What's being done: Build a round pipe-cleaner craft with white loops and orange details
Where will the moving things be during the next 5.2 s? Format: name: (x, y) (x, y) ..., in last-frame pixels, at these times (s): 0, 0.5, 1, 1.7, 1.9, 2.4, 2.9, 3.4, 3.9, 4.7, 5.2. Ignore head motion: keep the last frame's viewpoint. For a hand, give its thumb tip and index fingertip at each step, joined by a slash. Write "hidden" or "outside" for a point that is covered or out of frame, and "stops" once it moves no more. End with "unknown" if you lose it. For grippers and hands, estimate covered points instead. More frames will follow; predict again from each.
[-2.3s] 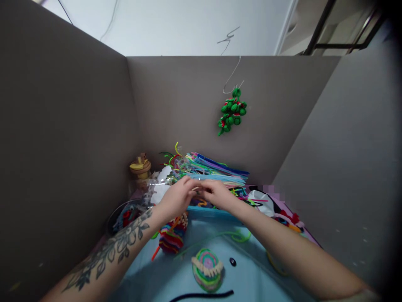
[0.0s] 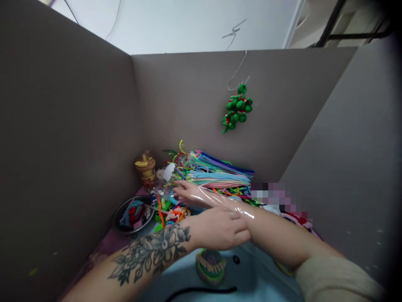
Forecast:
clear plastic bag with white label: (195, 193) (207, 197) (210, 200) (207, 200) (206, 200) (204, 198) (197, 191) (182, 186) (178, 187) (172, 190) (172, 190)
small googly eye: hidden (182, 190) (185, 196) hidden hidden hidden hidden hidden hidden hidden (196, 290)
small googly eye: hidden (185, 192) (188, 200) hidden hidden hidden hidden hidden hidden hidden (230, 294)
left hand: (243, 237)/(243, 237) (170, 186)/(166, 184) (185, 197)/(184, 191) (195, 204)/(186, 190) (194, 202)/(184, 188) (193, 202)/(181, 187) (183, 197)/(173, 190) (180, 196)/(189, 182) unknown
right hand: (175, 187)/(172, 179) (206, 177)/(191, 182) (200, 193)/(191, 192) (192, 205)/(193, 201) (191, 203)/(191, 199) (190, 201)/(183, 199) (194, 189)/(194, 189) (192, 201)/(193, 201) (231, 171)/(232, 171) (220, 296)/(217, 288) outside/(227, 292)

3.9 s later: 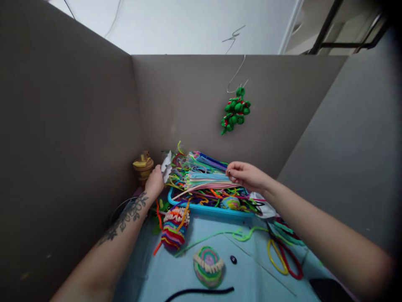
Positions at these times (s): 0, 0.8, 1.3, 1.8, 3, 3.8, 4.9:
clear plastic bag with white label: (176, 181) (169, 175) stops
black pipe cleaner: (199, 291) (199, 291) (199, 291) (199, 291) (199, 291) (199, 291) outside
small googly eye: hidden hidden outside outside (205, 277) (198, 276) hidden
small googly eye: hidden hidden (228, 300) (225, 281) (221, 267) (224, 266) hidden
right hand: (229, 172)/(230, 172) (218, 296)/(214, 288) outside/(223, 293) (229, 285)/(221, 279) (223, 272)/(220, 268) (227, 270)/(223, 264) outside

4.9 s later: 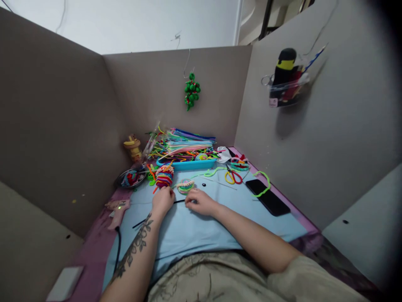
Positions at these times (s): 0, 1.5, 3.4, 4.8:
black pipe cleaner: (174, 202) (170, 213) (165, 184) (162, 199)
white pipe cleaner: hidden hidden (194, 150) (196, 174)
left hand: (173, 193)/(172, 194) (176, 196)/(174, 197) (169, 180)/(172, 177) (191, 184)/(194, 182)
right hand: (186, 205)/(186, 206) (189, 202)/(188, 201) (216, 150)/(208, 136) (201, 177)/(198, 170)

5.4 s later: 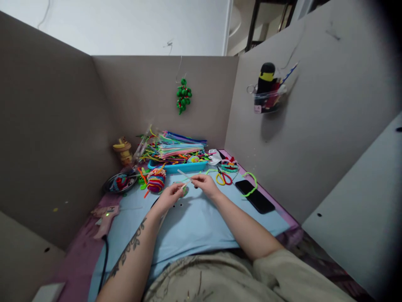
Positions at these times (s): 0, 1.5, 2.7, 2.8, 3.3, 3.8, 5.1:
black pipe cleaner: (155, 201) (144, 208) stops
white pipe cleaner: (187, 179) (172, 183) stops
right hand: (192, 182)/(190, 180) (187, 188)/(181, 185) (187, 189)/(181, 189) (187, 189)/(182, 189) (185, 190)/(181, 187) (187, 187)/(185, 187) (187, 188)/(187, 191)

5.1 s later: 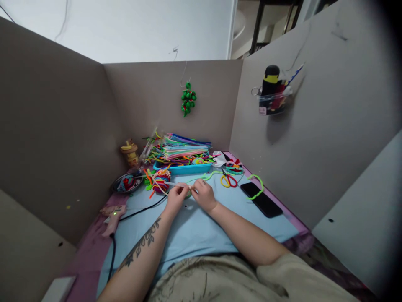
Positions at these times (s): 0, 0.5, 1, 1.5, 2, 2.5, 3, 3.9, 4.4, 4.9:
black pipe cleaner: (151, 206) (150, 206) (150, 207) (152, 215) (150, 211) (151, 211) (152, 215) (152, 213) (155, 218) hidden

